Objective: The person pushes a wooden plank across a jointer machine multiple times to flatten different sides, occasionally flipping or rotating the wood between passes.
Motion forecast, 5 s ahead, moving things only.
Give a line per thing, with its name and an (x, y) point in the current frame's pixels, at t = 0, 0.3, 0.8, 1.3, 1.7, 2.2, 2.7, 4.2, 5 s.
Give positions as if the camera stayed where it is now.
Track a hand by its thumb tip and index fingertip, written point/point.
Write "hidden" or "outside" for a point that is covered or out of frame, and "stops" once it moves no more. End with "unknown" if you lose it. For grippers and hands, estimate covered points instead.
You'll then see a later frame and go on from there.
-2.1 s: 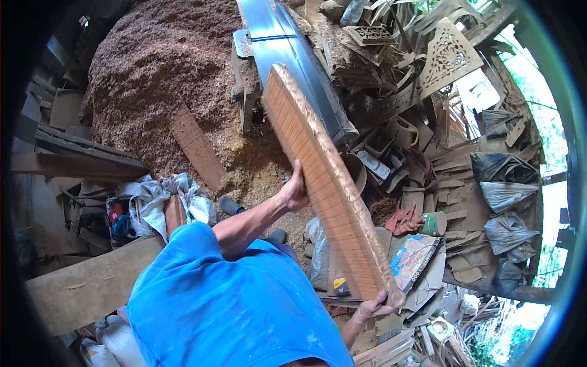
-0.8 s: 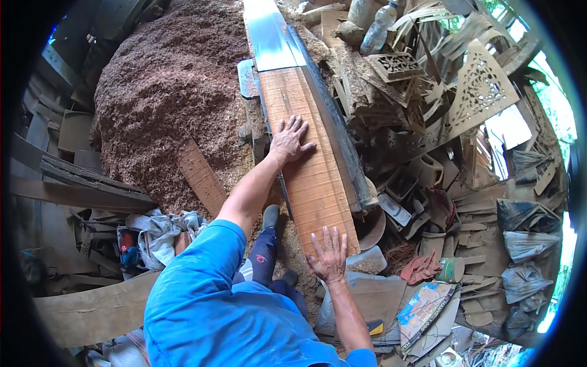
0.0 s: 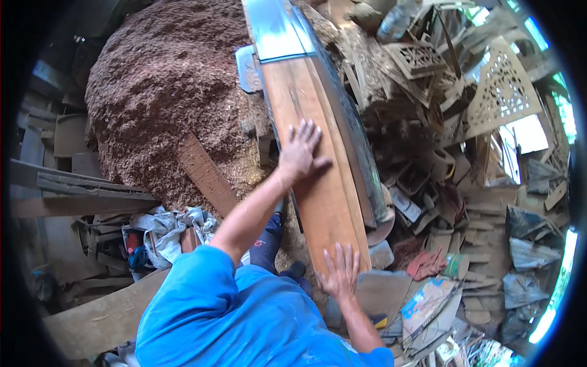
wooden plank with dark bark edge: (314, 161) (309, 150) (305, 126) (295, 78) (278, 55) (276, 40) (278, 37) (247, 30) (214, 134)
left hand: (329, 158)/(317, 127) (322, 141)/(309, 112) (312, 104)/(299, 78) unknown
right hand: (316, 271)/(325, 250) (311, 253)/(319, 231) (305, 211)/(314, 187) (291, 139)/(302, 117) (275, 86)/(282, 68) (271, 56)/(277, 44) (270, 46)/(276, 36) (263, 43)/(264, 45) (309, 287)/(333, 260)

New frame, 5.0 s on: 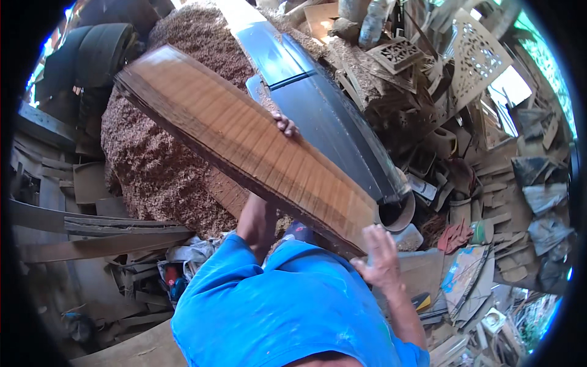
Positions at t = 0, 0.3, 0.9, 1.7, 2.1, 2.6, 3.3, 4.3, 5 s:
wooden plank with dark bark edge: (252, 151) (261, 98) (407, 262) (375, 162) (371, 161) (354, 137) (336, 107) (294, 59) (276, 34)
left hand: (259, 120)/(282, 114) (280, 92)/(311, 100) (419, 236)/(398, 219) (370, 162)/(357, 153) (385, 161)/(356, 150) (358, 131)/(335, 120) (361, 151)/(351, 137) (323, 65)/(304, 72) (300, 37)/(289, 45)
right hand: (358, 258)/(372, 226) (487, 284)/(495, 235) (467, 354)/(485, 333) (401, 224)/(417, 201) (394, 200)/(404, 174) (387, 190)/(386, 154) (360, 136)/(356, 98) (298, 57)/(295, 31) (287, 34)/(282, 17)

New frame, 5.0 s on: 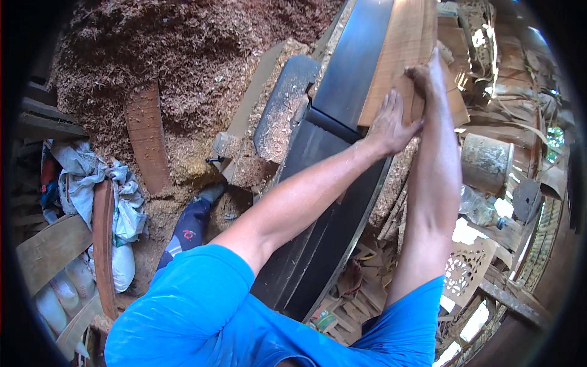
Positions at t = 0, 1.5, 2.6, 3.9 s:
wooden plank with dark bark edge: (404, 55) (330, 255) (366, 173) (391, 43)
left hand: (422, 119)/(395, 90) (323, 239)/(321, 212) (357, 211)/(352, 184) (403, 95)/(397, 75)
right hand: (407, 68)/(430, 50) (302, 308)/(339, 299) (367, 174)/(412, 151) (396, 66)/(427, 40)

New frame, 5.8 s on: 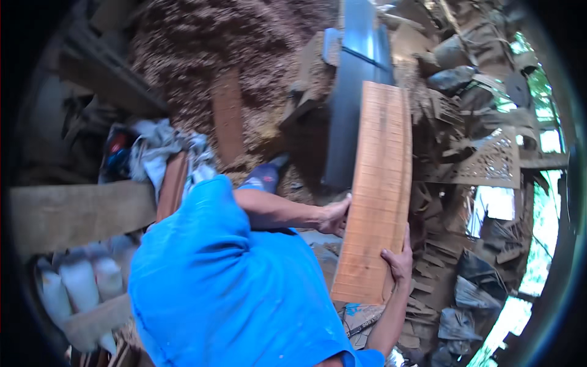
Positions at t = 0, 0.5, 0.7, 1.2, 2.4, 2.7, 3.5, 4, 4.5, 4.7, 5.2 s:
wooden plank with dark bark edge: (378, 193) (352, 168) (360, 164) (326, 212) hidden hidden hidden hidden hidden hidden hidden
wooden plank with pale rough edge: (227, 115) (227, 115) (227, 115) (227, 115) (227, 115) (227, 115) (226, 120) (237, 118) (247, 170) (250, 175) (289, 172)
left hand: (354, 197)/(361, 216) (316, 184)/(314, 195) (335, 125)/(338, 130) (338, 78)/(338, 85) (215, 181)/(212, 178) (191, 172)/(186, 172) (223, 118)/(213, 122) (242, 131)/(230, 133) (234, 174)/(246, 178) (239, 172)/(257, 175) (279, 162)/(297, 174)
right hand: (381, 252)/(404, 222) (353, 255)/(381, 235) (358, 220)/(380, 212) (313, 219)/(328, 221) (252, 288)/(259, 285) (265, 285)/(270, 281) (247, 301)/(249, 302) (264, 238)/(272, 233) (272, 208)/(288, 198) (273, 234)/(288, 216) (301, 286)/(320, 267)

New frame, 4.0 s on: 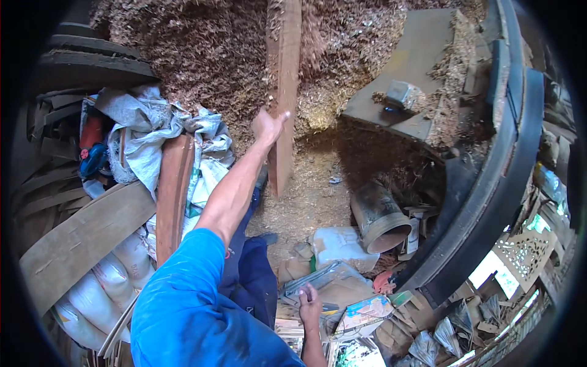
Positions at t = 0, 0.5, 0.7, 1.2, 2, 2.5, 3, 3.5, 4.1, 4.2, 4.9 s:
wooden plank with pale rough edge: (284, 92) (300, 226) (303, 232) (363, 253) (401, 281) (388, 278) (427, 277) (464, 248) (483, 212) (487, 205) (504, 122)
left hand: (289, 117)/(268, 113) (274, 220)/(289, 213) (281, 209)/(306, 210) (359, 258)/(373, 265) (405, 318)/(410, 301) (389, 297)/(392, 289) (442, 309)/(447, 274) unknown
right hand: (300, 292)/(309, 282) (333, 318)/(352, 295) (326, 339)/(348, 328) (332, 354)/(355, 351) (337, 350)/(353, 349) (335, 344)/(349, 343) (364, 347)/(388, 341) (408, 327)/(435, 323) (448, 291)/(481, 282) (457, 283)/(489, 271) (520, 190)/(544, 172)

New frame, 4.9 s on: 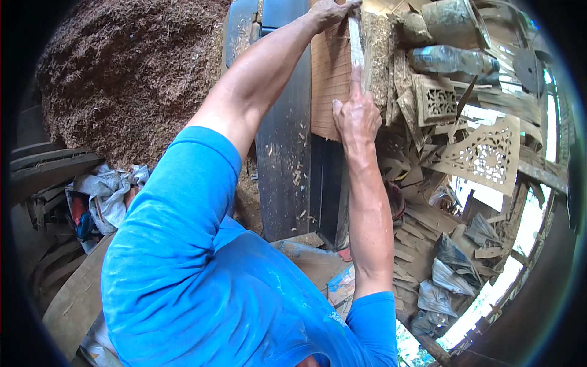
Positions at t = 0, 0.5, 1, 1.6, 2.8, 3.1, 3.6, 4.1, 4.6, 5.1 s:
wooden plank with pale rough edge: (335, 60) (353, 25) outside (348, 151) (349, 109) (351, 94) (348, 66) (351, 36) (360, 28) (351, 3)
left hand: (340, 11)/outside (306, 172)/(311, 151) (308, 182)/(313, 164) (339, 176)/(334, 150) (342, 200)/(335, 171) (355, 244)/(342, 199) (372, 191)/(350, 151) (379, 131)/(355, 96) unknown
right hand: (341, 103)/(362, 66) (366, 41)/(376, 19) (369, 16)/outside (327, 256)/(356, 242) (354, 140)/(384, 108) (360, 107)/(389, 75) (356, 54)/(386, 29) (356, 18)/outside outside outside

